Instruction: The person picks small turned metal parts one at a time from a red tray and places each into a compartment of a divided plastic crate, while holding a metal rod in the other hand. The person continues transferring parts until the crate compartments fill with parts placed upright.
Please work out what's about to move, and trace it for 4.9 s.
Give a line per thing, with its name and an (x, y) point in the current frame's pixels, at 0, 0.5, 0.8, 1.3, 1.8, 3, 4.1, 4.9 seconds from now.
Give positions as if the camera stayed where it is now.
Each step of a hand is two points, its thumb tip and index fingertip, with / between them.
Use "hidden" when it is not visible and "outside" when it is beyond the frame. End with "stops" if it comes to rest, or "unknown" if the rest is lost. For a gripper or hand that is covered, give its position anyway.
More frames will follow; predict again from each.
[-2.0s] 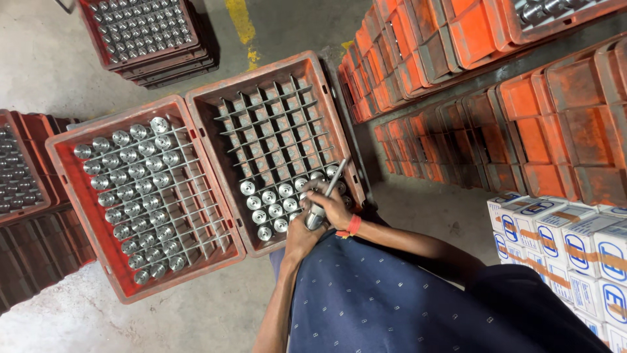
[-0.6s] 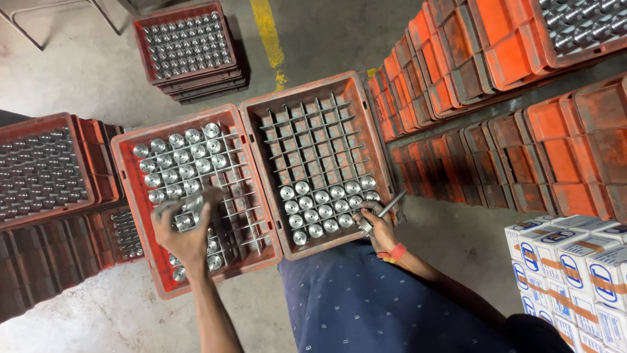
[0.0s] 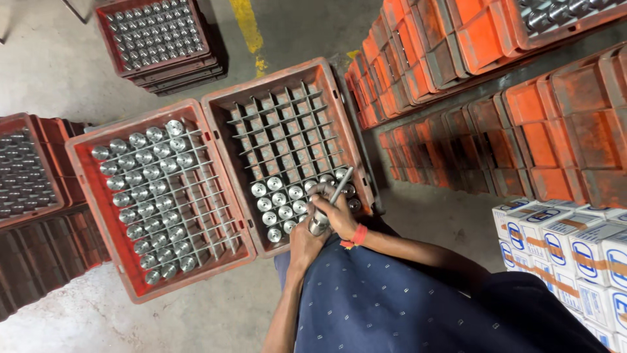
metal rod tool with cylindrical head: (336, 194) (375, 169) (376, 184) (368, 194) (353, 194) (393, 184) (364, 195) (344, 196)
turned steel part: (318, 225) (295, 192) (290, 177) stops
turned steel part: (184, 160) (184, 160) (184, 160) (189, 158) (246, 205) (303, 172) stops
turned steel part: (168, 166) (168, 166) (168, 166) (168, 166) (168, 166) (168, 166) (175, 212) (330, 225)
left hand: (331, 229)/(318, 215) (305, 203)/(290, 185) (273, 191)/(271, 176) (206, 150)/(180, 142) (266, 198)/(261, 203) (297, 191)/(296, 176) (191, 217)/(178, 196) (345, 228)/(328, 214)
right hand: (314, 198)/(311, 196) (353, 164)/(351, 159) (357, 177)/(355, 171) (349, 188)/(346, 182) (331, 199)/(329, 193) (373, 185)/(369, 180) (342, 196)/(339, 191) (325, 200)/(322, 195)

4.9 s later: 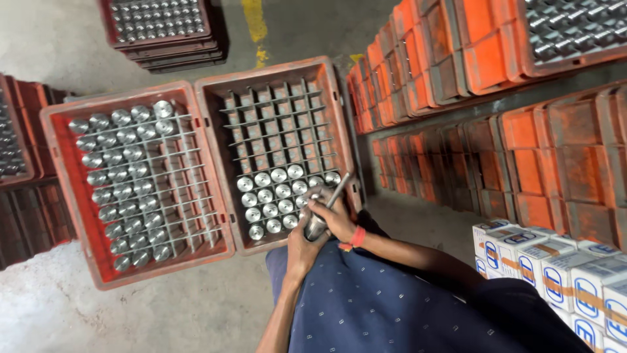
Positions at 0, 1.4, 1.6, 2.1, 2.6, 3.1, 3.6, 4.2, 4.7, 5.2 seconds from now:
metal rod tool with cylindrical head: (332, 199) (384, 206) (381, 211) (345, 193) (339, 197) (397, 177) (387, 198) (382, 230) (342, 207) (343, 223)
turned steel part: (315, 227) (312, 168) stops
turned steel part: (165, 127) (168, 126) (168, 126) (280, 205) (321, 222) (325, 166) stops
turned steel part: (163, 109) (163, 109) (163, 109) (163, 109) (163, 109) (163, 109) (163, 109) (163, 110) (281, 228) (317, 248)
left hand: (329, 232)/(313, 216) (186, 127)/(161, 115) (189, 126)/(162, 117) (297, 203)/(287, 203) (332, 226)/(319, 210) (318, 189)/(323, 168) (183, 145)/(162, 132) (185, 112)/(156, 96) (302, 223)/(294, 221) (328, 253)/(320, 241)
right hand: (312, 202)/(310, 196) (365, 199)/(363, 193) (363, 203)/(362, 197) (322, 194)/(323, 188) (318, 199)/(317, 192) (378, 167)/(379, 161) (397, 182)/(381, 188) (370, 215)/(354, 225) (322, 203)/(313, 215) (317, 221)/(313, 241)

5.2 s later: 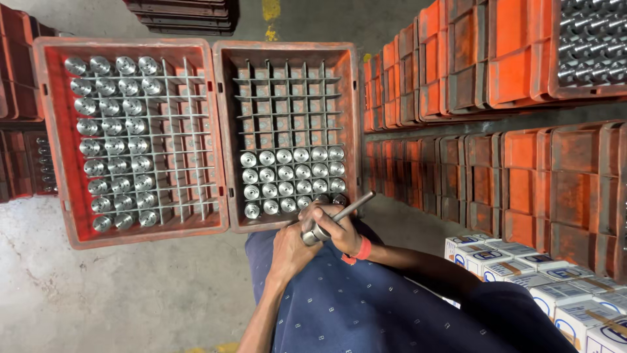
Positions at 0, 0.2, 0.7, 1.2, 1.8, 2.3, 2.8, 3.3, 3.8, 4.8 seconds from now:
metal rod tool with cylindrical head: (342, 214) (343, 208) (376, 175) (369, 198) (364, 217) (330, 189) (325, 197) (403, 159) (368, 203) (329, 187)
turned steel part: (312, 235) (312, 233) (268, 180) (245, 140) stops
turned steel part: (152, 85) (152, 85) (152, 85) (152, 85) (135, 111) (278, 224) (303, 230) (272, 156) (264, 140) (264, 140)
turned steel part: (148, 66) (148, 66) (148, 66) (148, 66) (148, 66) (148, 66) (148, 66) (148, 66) (148, 66) (262, 185)
left hand: (319, 242)/(312, 230) (318, 242)/(312, 233) (281, 190)/(263, 169) (210, 136)/(207, 126) (163, 116)/(136, 104) (292, 227)/(285, 217) (315, 239)/(309, 226) (279, 167)/(267, 148) (199, 112)/(190, 99) (277, 188)/(270, 184)
right hand: (316, 209)/(308, 228) (317, 207)/(309, 227) (363, 162)/(349, 169) (357, 185)/(348, 186) (349, 201)/(338, 205) (305, 186)/(295, 203) (303, 197)/(298, 218) (392, 144)/(378, 151) (365, 189)/(349, 190) (309, 184)/(305, 179)

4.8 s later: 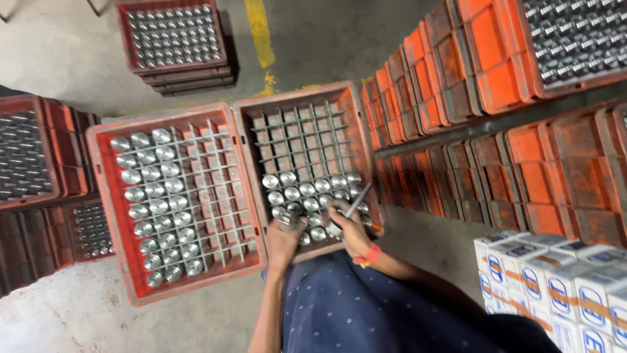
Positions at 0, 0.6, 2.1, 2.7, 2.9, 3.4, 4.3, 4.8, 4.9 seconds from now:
metal rod tool with cylindrical head: (351, 210) (355, 207) (366, 224) (366, 208) (372, 218) (412, 192) (369, 211) (356, 218) (349, 219)
turned steel part: (289, 220) (335, 238) (303, 174) stops
turned steel part: (193, 267) (193, 267) (168, 285) (342, 236) (354, 235) (317, 180) (319, 170) stops
turned steel part: (173, 274) (173, 274) (173, 274) (173, 274) (173, 274) (173, 274) (175, 269) (169, 270) (248, 243)
left hand: (303, 219)/(296, 217) (345, 243)/(330, 230) (176, 288)/(150, 281) (346, 240)/(333, 228) (357, 241)/(344, 227) (306, 196)/(303, 176) (198, 262)/(167, 269) (203, 260)/(187, 261) (258, 242)/(248, 242)
right hand: (331, 210)/(327, 206) (335, 207)/(333, 203) (346, 222)/(343, 217) (343, 209)/(344, 205) (351, 213)/(349, 209) (392, 183)/(392, 177) (348, 210)/(347, 205) (335, 220)/(334, 215) (327, 221)/(326, 215)

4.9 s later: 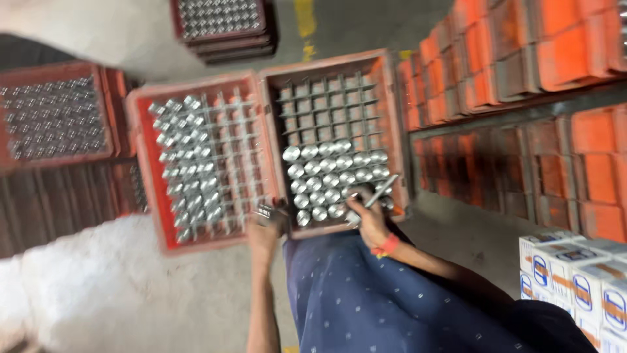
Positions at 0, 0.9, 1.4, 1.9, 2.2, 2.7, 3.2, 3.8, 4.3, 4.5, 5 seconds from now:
metal rod tool with cylindrical head: (372, 199) (442, 177) (431, 195) (396, 191) (388, 200) (370, 189) (405, 181) (431, 199) (395, 195) (393, 201) (370, 190)
turned steel part: (266, 212) (354, 176) (359, 143) stops
turned steel part: (183, 235) (183, 235) (185, 232) (186, 230) (159, 254) (336, 217) (369, 199) (377, 141) stops
turned steel part: (214, 213) (214, 213) (214, 213) (214, 213) (214, 213) (214, 213) (214, 213) (215, 212) (215, 212) (199, 226) (324, 205)
left hand: (280, 213)/(271, 211) (359, 186)/(341, 170) (305, 194)/(306, 181) (198, 224)/(177, 228) (172, 255)/(150, 248) (342, 222)/(335, 213) (373, 209)/(359, 190) (308, 192)/(308, 183) (231, 209)/(213, 207) (209, 232)/(190, 223) (333, 207)/(323, 201)
right hand: (350, 199)/(349, 193) (418, 166)/(419, 159) (413, 187)/(412, 181) (375, 189)/(373, 183) (366, 195)/(364, 190) (346, 188)/(345, 184) (386, 172)/(384, 167) (413, 191)/(411, 185) (374, 192)/(372, 187) (372, 197)/(368, 190) (348, 189)/(347, 182)

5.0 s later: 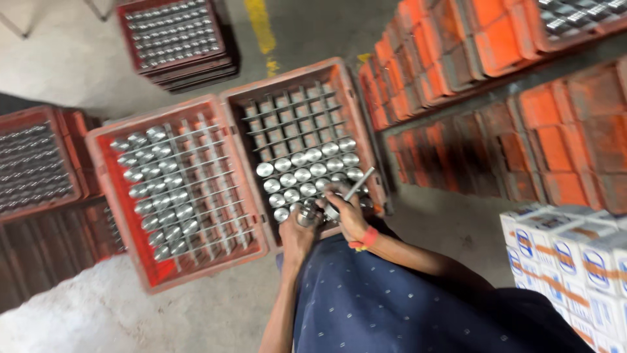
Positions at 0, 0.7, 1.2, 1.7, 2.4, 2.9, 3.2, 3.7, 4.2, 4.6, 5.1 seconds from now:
metal rod tool with cylindrical head: (350, 193) (407, 174) (404, 187) (392, 191) (347, 201) (366, 201) (384, 180) (397, 187) (393, 195) (385, 200) (361, 191)
turned steel part: (306, 215) (317, 192) (260, 154) stops
turned steel part: (179, 246) (179, 246) (179, 246) (182, 245) (253, 222) (345, 220) (335, 205) (277, 147) stops
turned steel part: (162, 252) (162, 252) (162, 252) (162, 252) (162, 252) (162, 252) (162, 252) (162, 252) (166, 251) (128, 284) (324, 213)
left hand: (316, 216)/(306, 211) (322, 204)/(302, 188) (248, 184)/(250, 171) (195, 246)/(172, 240) (273, 220)/(267, 217) (343, 227)/(335, 216) (322, 219)/(317, 197) (260, 177)/(267, 157) (181, 252)/(156, 246) (148, 275)/(125, 274) (325, 216)/(312, 206)
right hand: (328, 195)/(326, 189) (385, 167)/(384, 160) (384, 183)/(382, 177) (371, 189)/(369, 185) (328, 204)/(326, 197) (341, 198)/(340, 194) (364, 175)/(363, 169) (378, 182)/(376, 176) (372, 192)/(369, 189) (362, 197)/(359, 192) (339, 192)/(338, 187)

